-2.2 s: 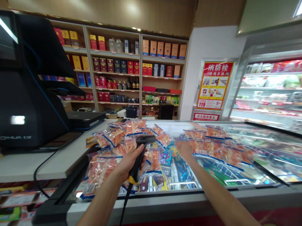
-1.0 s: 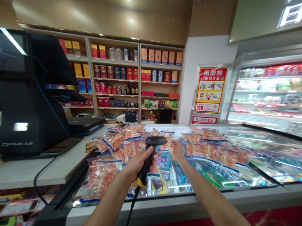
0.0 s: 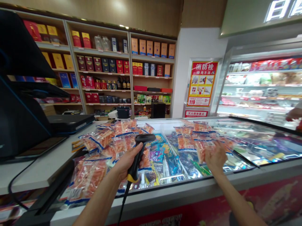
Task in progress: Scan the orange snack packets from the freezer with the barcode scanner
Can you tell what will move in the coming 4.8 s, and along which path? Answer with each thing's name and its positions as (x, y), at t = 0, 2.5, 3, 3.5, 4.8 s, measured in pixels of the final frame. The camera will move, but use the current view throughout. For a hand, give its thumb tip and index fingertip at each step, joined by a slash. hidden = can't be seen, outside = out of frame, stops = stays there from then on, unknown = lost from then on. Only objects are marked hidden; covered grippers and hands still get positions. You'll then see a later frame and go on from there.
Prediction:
black and yellow barcode scanner: (138, 156) (142, 164) (146, 163) (141, 160) (106, 166)
orange snack packet: (206, 151) (211, 160) stops
orange snack packet: hidden (176, 136) (181, 135) (181, 138) (187, 152)
left hand: (143, 144)/(144, 151) (148, 153)/(146, 162) (152, 151)/(149, 161) (148, 149)/(148, 157) (111, 153)/(115, 159)
right hand: (206, 148)/(211, 143) (178, 133)/(179, 136) (184, 133)/(186, 135) (179, 142)/(180, 133) (139, 160)/(144, 163)

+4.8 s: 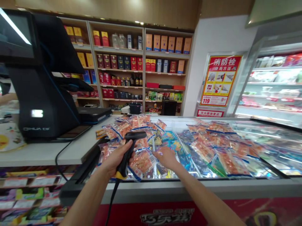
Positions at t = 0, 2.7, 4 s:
black and yellow barcode scanner: (128, 153) (161, 145) (130, 145)
orange snack packet: (143, 163) (172, 140) hidden
left hand: (133, 142)/(135, 147) (166, 134)/(167, 142) (134, 134)/(136, 141)
right hand: (154, 152)/(158, 155) (177, 135)/(181, 132) unknown

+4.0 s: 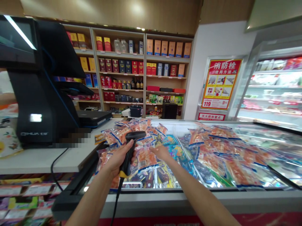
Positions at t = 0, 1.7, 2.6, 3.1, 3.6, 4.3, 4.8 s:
black and yellow barcode scanner: (129, 153) (147, 151) (139, 151) (144, 154) (150, 151) (149, 148) (134, 150)
orange snack packet: (162, 129) (162, 129) (162, 129) (168, 140) (173, 131) (185, 129) (190, 132)
left hand: (134, 141)/(136, 148) (150, 140)/(151, 148) (143, 140)/(143, 148) (147, 143)/(148, 151) (154, 140)/(155, 147) (153, 137)/(154, 145) (137, 139)/(138, 147)

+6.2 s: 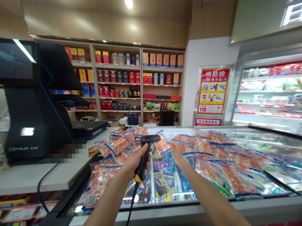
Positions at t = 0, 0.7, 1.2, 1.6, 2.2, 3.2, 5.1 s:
black and yellow barcode scanner: (144, 157) (133, 159) (123, 164) (126, 164) (136, 163) (144, 158) (147, 160)
orange snack packet: (162, 144) (182, 136) (180, 138) hidden hidden hidden hidden
orange snack packet: hidden (142, 151) (142, 151) (142, 152) (165, 147) (187, 133) hidden
left hand: (147, 144)/(150, 151) (138, 147)/(140, 153) (127, 151)/(130, 158) (129, 152)/(132, 159) (140, 150)/(144, 156) (148, 146)/(150, 153) (151, 148)/(154, 155)
right hand: (171, 144)/(168, 144) (191, 138)/(191, 135) (154, 147)/(155, 150) (151, 152)/(151, 154) (173, 143)/(174, 142) (194, 134)/(193, 132) unknown

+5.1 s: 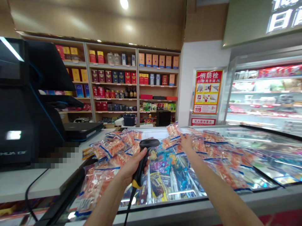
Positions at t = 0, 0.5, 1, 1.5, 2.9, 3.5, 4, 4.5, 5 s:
black and yellow barcode scanner: (143, 161) (140, 159) (129, 163) (129, 163) (147, 162) (148, 161) (124, 165) (114, 169) (126, 168)
orange snack packet: hidden hidden hidden (154, 142) (173, 132) (199, 131) (194, 131) stops
orange snack packet: hidden hidden hidden hidden hidden hidden (139, 153) (137, 151) (156, 141)
left hand: (147, 148)/(150, 155) (143, 147)/(146, 154) (133, 150)/(135, 157) (133, 150)/(136, 157) (152, 149)/(153, 157) (152, 148)/(154, 156) (128, 151)/(130, 159) (119, 156)/(120, 165) (130, 155)/(132, 163)

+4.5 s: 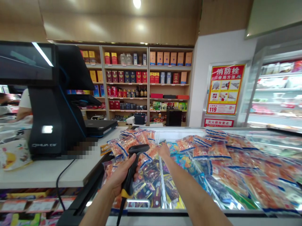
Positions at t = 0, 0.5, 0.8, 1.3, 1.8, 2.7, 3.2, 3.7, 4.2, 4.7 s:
black and yellow barcode scanner: (133, 168) (145, 169) (152, 169) (153, 168) (145, 165) (123, 173) (130, 170) (137, 171) (155, 166) (162, 164)
orange snack packet: (153, 151) (173, 141) (180, 140) (182, 148) (187, 142) (191, 143) stops
orange snack packet: hidden hidden hidden hidden hidden (137, 162) (149, 160) (159, 158) (175, 150) (178, 150)
left hand: (136, 155)/(138, 164) (148, 155)/(151, 163) (155, 156)/(158, 164) (157, 155)/(158, 164) (149, 152)/(150, 161) (127, 156)/(131, 165) (134, 155)/(138, 162) (140, 156)/(144, 165) (158, 151)/(163, 160) (164, 150)/(169, 159)
right hand: (157, 147)/(162, 144) (179, 137)/(179, 133) (186, 136)/(185, 131) (184, 143)/(182, 138) (181, 150)/(179, 145) (140, 158)/(143, 162) unknown

